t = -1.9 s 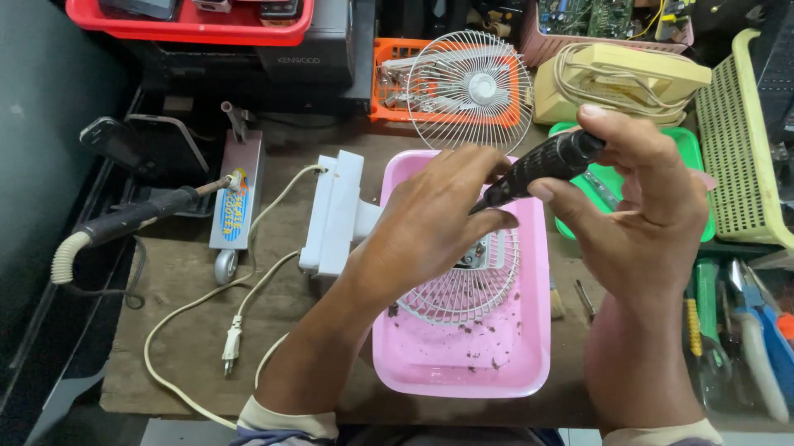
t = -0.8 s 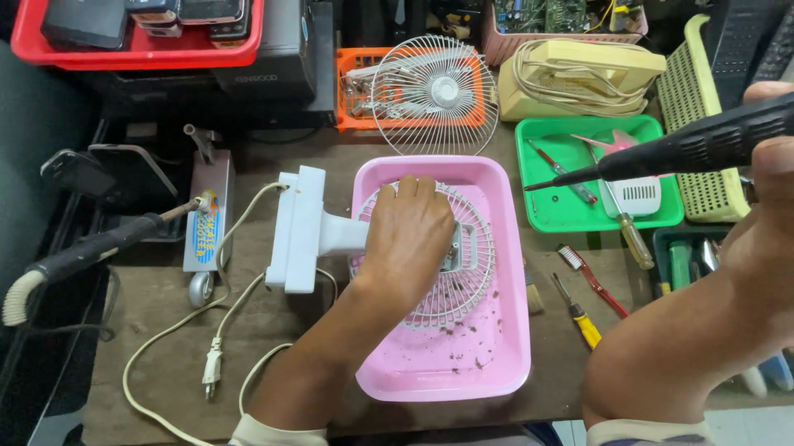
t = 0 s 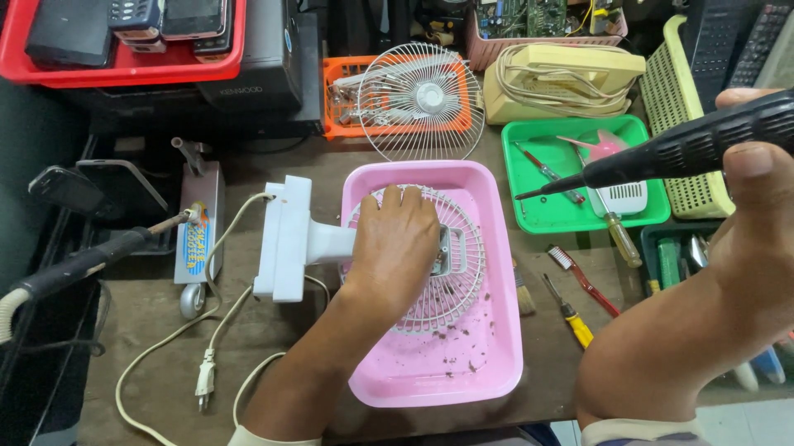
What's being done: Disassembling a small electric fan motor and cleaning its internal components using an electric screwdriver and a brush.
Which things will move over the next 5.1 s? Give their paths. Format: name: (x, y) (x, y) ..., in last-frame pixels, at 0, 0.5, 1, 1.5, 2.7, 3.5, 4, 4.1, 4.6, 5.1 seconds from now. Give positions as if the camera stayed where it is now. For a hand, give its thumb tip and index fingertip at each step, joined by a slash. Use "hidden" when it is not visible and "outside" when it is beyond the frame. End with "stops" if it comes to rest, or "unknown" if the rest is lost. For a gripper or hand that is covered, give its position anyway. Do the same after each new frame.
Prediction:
black screwdriver: (680, 151) (688, 156) (705, 164) (704, 164) (716, 166) (690, 192) (717, 205) (735, 201) outside (733, 182)
left hand: (409, 231)/(419, 227) (408, 232)/(416, 227) (406, 227)/(415, 225) (405, 227)/(416, 226) (410, 221)/(409, 225) (472, 203)/(464, 211) (493, 205)/(507, 209) (501, 199)/(518, 196) (526, 187)/(536, 193) (614, 254)/(637, 186)
right hand: (746, 141)/(737, 119) (758, 144)/(755, 124) (776, 156)/(767, 129) (764, 157)/(768, 132) (783, 159)/(783, 136) (772, 144)/(720, 137) outside/(762, 128) outside/(784, 122) outside outside

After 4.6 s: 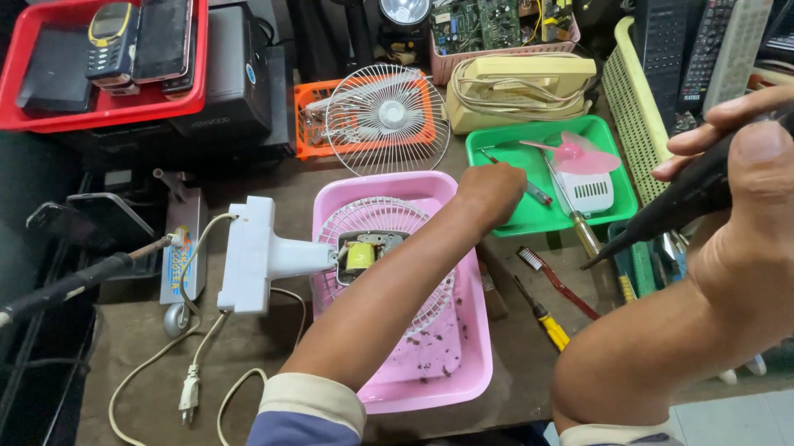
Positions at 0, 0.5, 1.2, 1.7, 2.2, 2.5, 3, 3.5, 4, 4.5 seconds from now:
black screwdriver: (692, 193) (610, 177) (409, 209) (401, 215) (396, 220) (391, 222) (391, 227) (401, 234) (392, 240) (400, 235)
left hand: (493, 192)/(505, 197) (526, 251)/(547, 186) (390, 260)/(392, 241) (384, 260)/(393, 238) (383, 263)/(388, 245) (381, 265)/(389, 248) (381, 267)/(389, 247) (389, 272)/(409, 227) (401, 279)/(383, 244) (394, 270)/(390, 239)
right hand: (764, 122)/(722, 119) (692, 133)/(659, 98) (423, 214)/(449, 151) (412, 223)/(434, 162) (407, 228)/(428, 169) (403, 231)/(420, 173) (404, 240)/(417, 181) (418, 258)/(430, 194) (425, 266)/(417, 201) (421, 248)/(426, 197)

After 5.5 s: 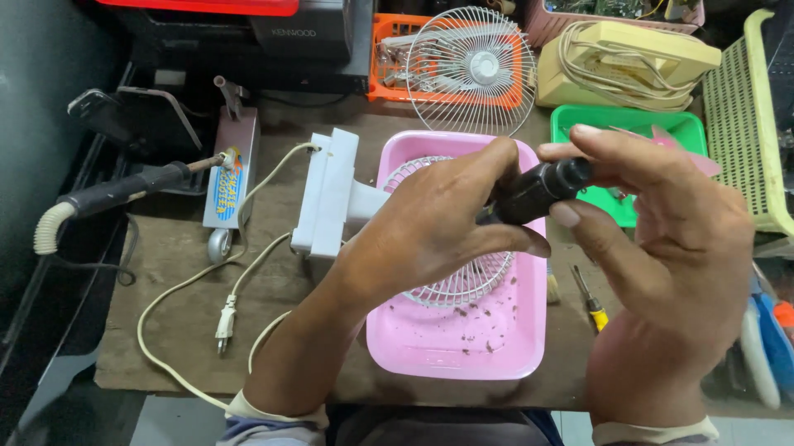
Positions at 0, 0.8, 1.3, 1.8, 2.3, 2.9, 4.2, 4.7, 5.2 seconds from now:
black screwdriver: (531, 195) (524, 204) (519, 207) (519, 221) (522, 206) (532, 201) (523, 211) (536, 202) (541, 205)
left hand: (549, 252)/(513, 192) (372, 237)/(327, 167) (345, 219)/(323, 176) (345, 220)/(323, 177) (500, 263)/(480, 158) (533, 241)/(531, 197) (537, 258)/(544, 192) (526, 235)/(545, 182) (534, 240)/(520, 202)
right hand: (556, 209)/(579, 140) (519, 230)/(580, 169) (520, 234)/(576, 173) (560, 252)/(565, 195) (530, 230)/(573, 161) (536, 218)/(581, 170) (559, 232)/(570, 183) (558, 217)/(597, 169) (553, 214)/(596, 179)

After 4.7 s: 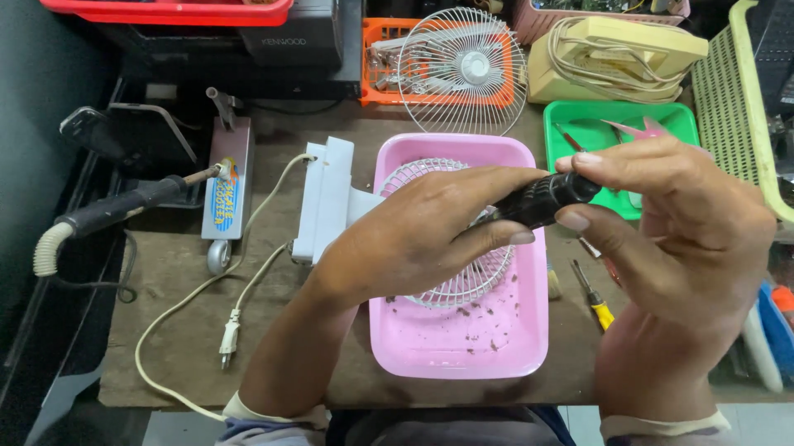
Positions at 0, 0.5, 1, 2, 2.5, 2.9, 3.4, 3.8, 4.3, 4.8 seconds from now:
left hand: (529, 236)/(544, 183) (536, 240)/(521, 203) (561, 250)/(518, 199) (542, 242)/(523, 203) (538, 232)/(546, 181) (538, 237)/(525, 201) (537, 241)/(524, 196) (537, 234)/(527, 188) (544, 250)/(508, 194) (535, 238)/(510, 201)
right hand: (559, 216)/(596, 168) (554, 214)/(595, 177) (555, 230)/(590, 141) (617, 199)/(617, 126) (590, 191)/(581, 153) (559, 224)/(596, 159) (566, 220)/(573, 148) (565, 206)/(571, 152) (564, 232)/(580, 135) (553, 223)/(584, 167)

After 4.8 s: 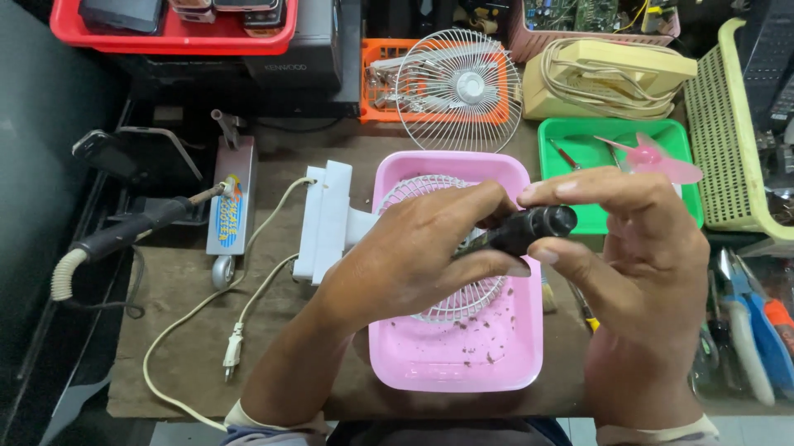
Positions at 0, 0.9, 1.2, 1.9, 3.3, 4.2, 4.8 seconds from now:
left hand: (520, 267)/(496, 231) (523, 276)/(521, 223) (516, 270)/(501, 231) (520, 282)/(507, 230) (503, 254)/(501, 225) (504, 258)/(503, 229) (505, 260)/(502, 230)
right hand: (535, 254)/(563, 204) (542, 266)/(565, 200) (542, 265)/(568, 212) (519, 265)/(549, 203) (532, 239)/(564, 174) stops

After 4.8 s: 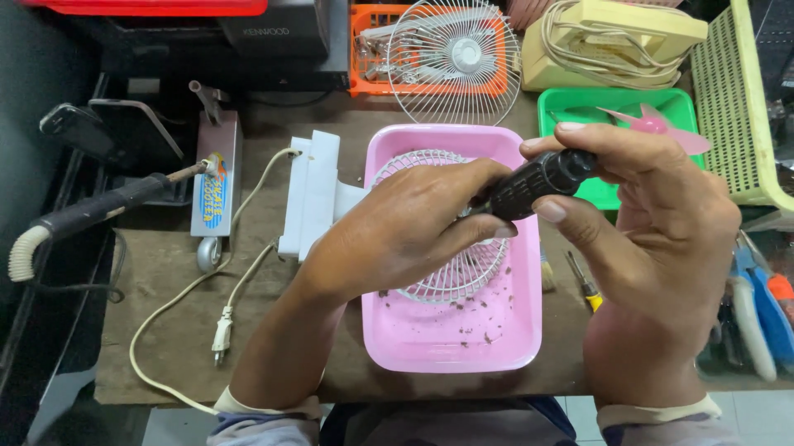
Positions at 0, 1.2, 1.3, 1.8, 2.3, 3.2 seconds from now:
black screwdriver: (531, 186) (526, 186) (527, 186) (529, 195) (529, 201) (523, 205)
left hand: (506, 230)/(503, 197) (504, 229)/(500, 196) (503, 229)/(498, 197) (518, 235)/(522, 192) (530, 249)/(503, 197) (534, 265)/(511, 199)
right hand: (535, 207)/(573, 134) (534, 206)/(568, 135) (536, 204)/(565, 135) (544, 210)/(590, 160) (548, 225)/(590, 170) (522, 240)/(560, 163)

